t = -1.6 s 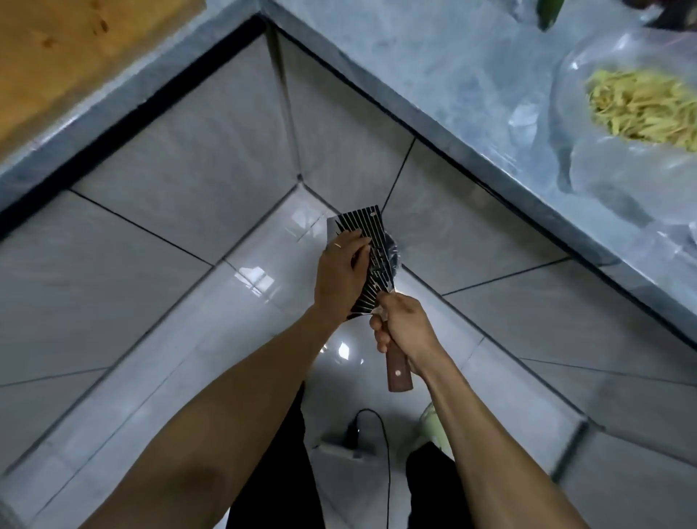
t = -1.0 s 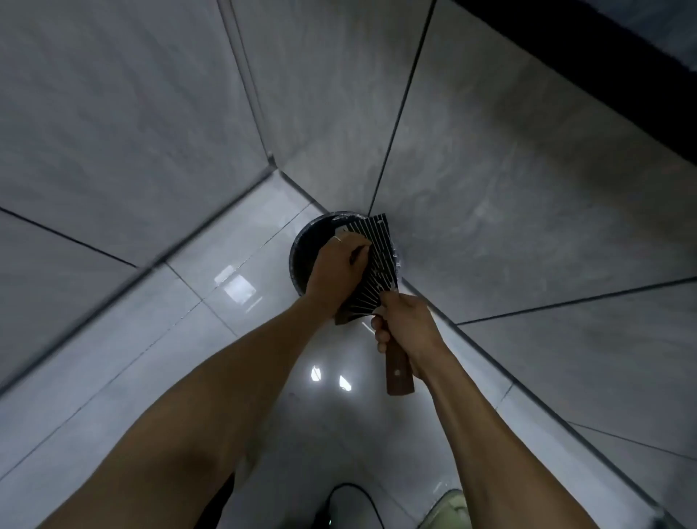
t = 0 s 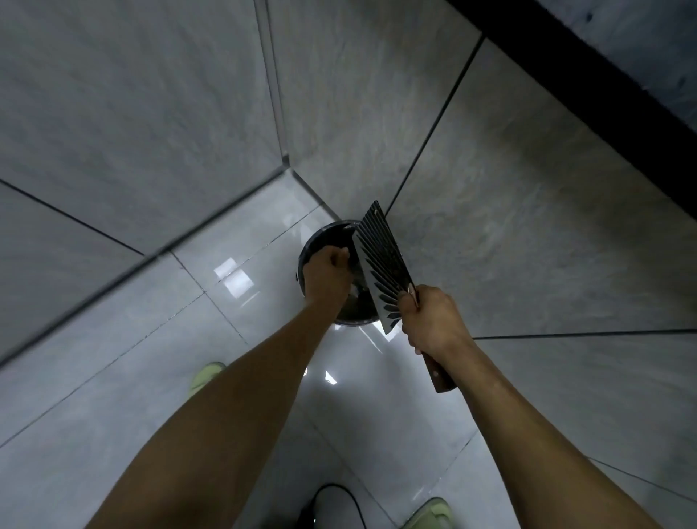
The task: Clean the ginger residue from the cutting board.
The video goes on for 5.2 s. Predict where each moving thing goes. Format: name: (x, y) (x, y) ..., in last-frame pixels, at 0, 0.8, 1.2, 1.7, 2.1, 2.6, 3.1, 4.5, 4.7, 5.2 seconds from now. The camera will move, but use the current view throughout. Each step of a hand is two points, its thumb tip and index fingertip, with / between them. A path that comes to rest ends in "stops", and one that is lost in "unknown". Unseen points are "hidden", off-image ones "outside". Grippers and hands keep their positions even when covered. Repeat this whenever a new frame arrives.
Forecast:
cleaver with black striped blade and wooden handle: (393, 284) outside outside outside outside outside stops

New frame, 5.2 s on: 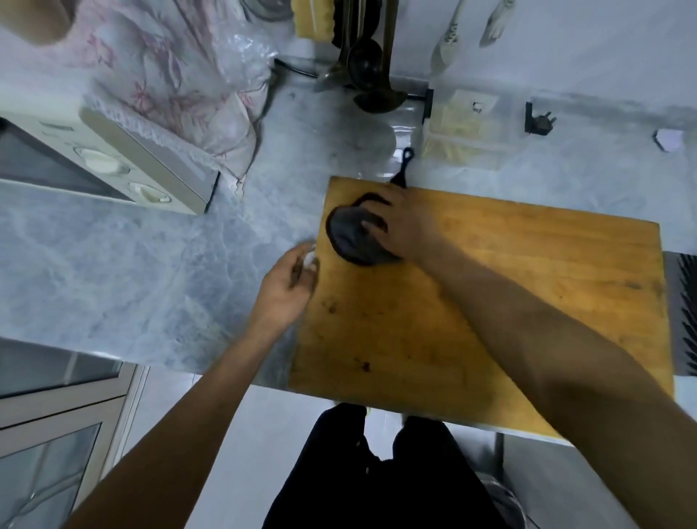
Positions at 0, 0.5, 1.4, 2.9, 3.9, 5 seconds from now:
dark gray and green cleaning cloth: (364, 231) (426, 217) (506, 243) (617, 370) (365, 346) (237, 258)
left hand: (309, 262)/(309, 243) (335, 254)/(326, 234) (420, 275)/(408, 252) (533, 310)/(502, 274) (263, 342)/(259, 325) (223, 338)/(213, 311)
right hand: (364, 228)/(367, 217) (429, 218)/(428, 200) (526, 254)/(517, 236) (638, 387)/(630, 358) (361, 357)/(343, 335) (262, 292)/(255, 282)

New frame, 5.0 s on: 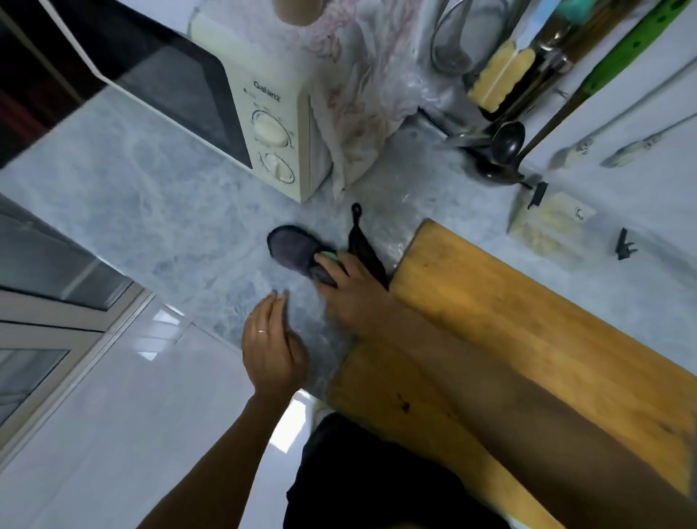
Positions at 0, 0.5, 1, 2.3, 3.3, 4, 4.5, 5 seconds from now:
dark gray and green cleaning cloth: (321, 256) (384, 239) (420, 190) (576, 265) (633, 322) (619, 297) (659, 314) outside
clear plastic container with black clips holding ginger: (566, 227) (566, 227) (566, 227) outside (635, 242) (534, 231) stops
left hand: (283, 325)/(281, 296) (383, 271)/(367, 230) (427, 203)/(412, 184) (560, 270)/(558, 246) (609, 217)/(589, 222) (534, 219)/(494, 220) (617, 315)/(621, 295) (633, 357)/(636, 333)
right hand: (334, 296)/(324, 283) (415, 240)/(418, 218) (589, 255)/(578, 259) outside (693, 279)/(673, 302) (608, 304)/(606, 281) (657, 322)/(647, 304) outside

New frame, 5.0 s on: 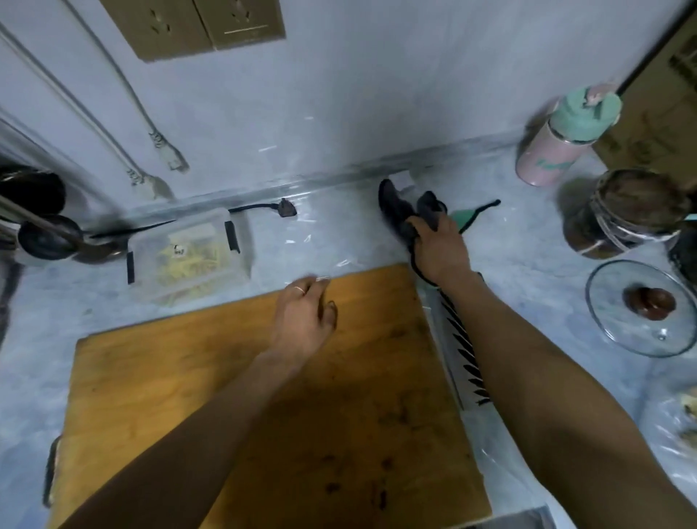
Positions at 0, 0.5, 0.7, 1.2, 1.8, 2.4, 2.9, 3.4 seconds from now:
cleaver with black striped blade and wooden handle: (462, 358) (462, 358) (483, 354) (557, 357) (614, 403) (586, 395) (512, 387) (512, 418)
dark gray and green cleaning cloth: (423, 220) (435, 249) (430, 247) (442, 265) (492, 369) (437, 427) (372, 426) (211, 487)
left hand: (331, 300)/(325, 273) (422, 276)/(421, 240) (450, 277)/(456, 235) (453, 294)/(463, 268) (496, 407)/(515, 380) (417, 449)/(434, 426) (348, 445)/(358, 414) (186, 501)/(177, 466)
right hand: (414, 243)/(409, 220) (463, 283)/(473, 264) (500, 379)/(522, 330) (590, 410)/(580, 419) (648, 468)/(635, 483) (608, 430)/(605, 452) (517, 418)/(525, 427) (366, 418)/(367, 394)

